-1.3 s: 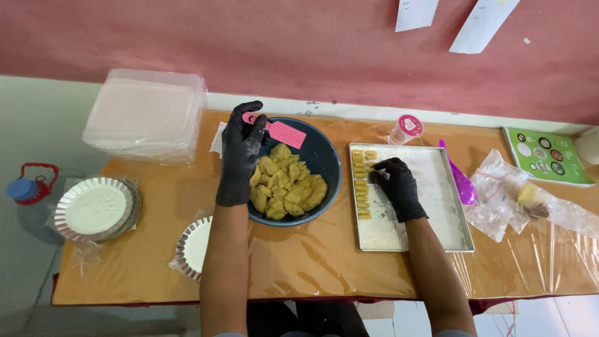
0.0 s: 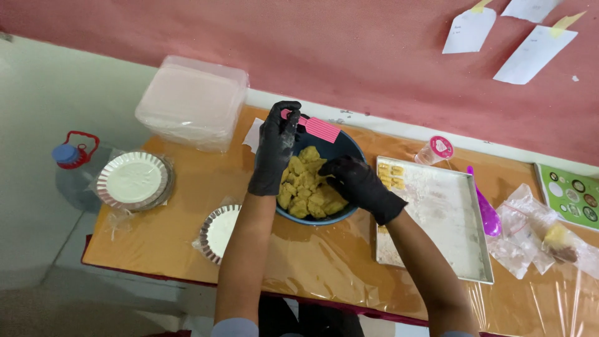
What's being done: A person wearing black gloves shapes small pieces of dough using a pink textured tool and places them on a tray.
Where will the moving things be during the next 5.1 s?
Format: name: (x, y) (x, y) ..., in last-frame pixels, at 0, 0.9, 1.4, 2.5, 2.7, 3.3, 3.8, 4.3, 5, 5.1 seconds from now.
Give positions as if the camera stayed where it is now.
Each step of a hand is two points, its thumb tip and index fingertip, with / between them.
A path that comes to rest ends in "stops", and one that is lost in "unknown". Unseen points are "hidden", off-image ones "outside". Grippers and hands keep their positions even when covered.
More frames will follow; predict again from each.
pink ridged plastic tool: (315, 126) (301, 121) (313, 136) (321, 140) (317, 138) (290, 122) (312, 137) stops
small piece of yellow dough: hidden (324, 156) (342, 147) (344, 146) (342, 146) (341, 147) (346, 148) (345, 146) (342, 150) (340, 150)
left hand: (296, 109)/(299, 103) (288, 106)/(297, 100) (332, 139)/(333, 129) (340, 146)/(341, 138) (335, 143)/(335, 135) (312, 120)/(310, 111) (336, 137)/(335, 132) (336, 140)/(337, 138) stops
right hand: (323, 179)/(323, 172) (322, 162)/(323, 146) (336, 157)/(348, 141) (340, 154)/(348, 143) (340, 153)/(347, 143) (341, 151)/(349, 143) (341, 152)/(352, 142) (342, 151)/(351, 141) (339, 155)/(345, 145) (339, 155)/(345, 146)

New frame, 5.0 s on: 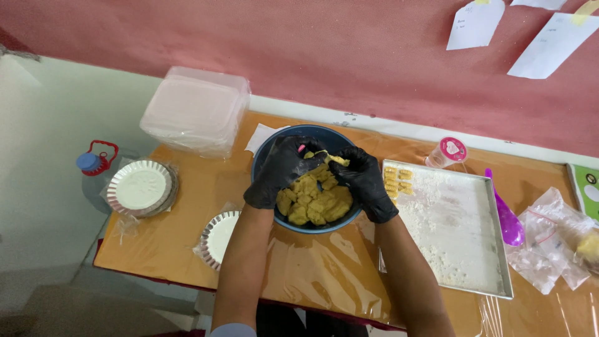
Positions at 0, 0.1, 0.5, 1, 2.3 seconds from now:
pink ridged plastic tool: (301, 148) (300, 147) (291, 139) (303, 149) (314, 168)
small piece of yellow dough: (332, 158) (330, 158) (317, 134) (329, 156) (324, 166)
left hand: (327, 155)/(324, 147) (326, 152)/(322, 144) (317, 135)/(315, 127) (331, 157)/(330, 147) (314, 133)/(327, 128)
right hand: (331, 163)/(338, 153) (331, 163)/(338, 153) (329, 165)/(334, 150) (328, 168)/(337, 148) (325, 172)/(321, 158)

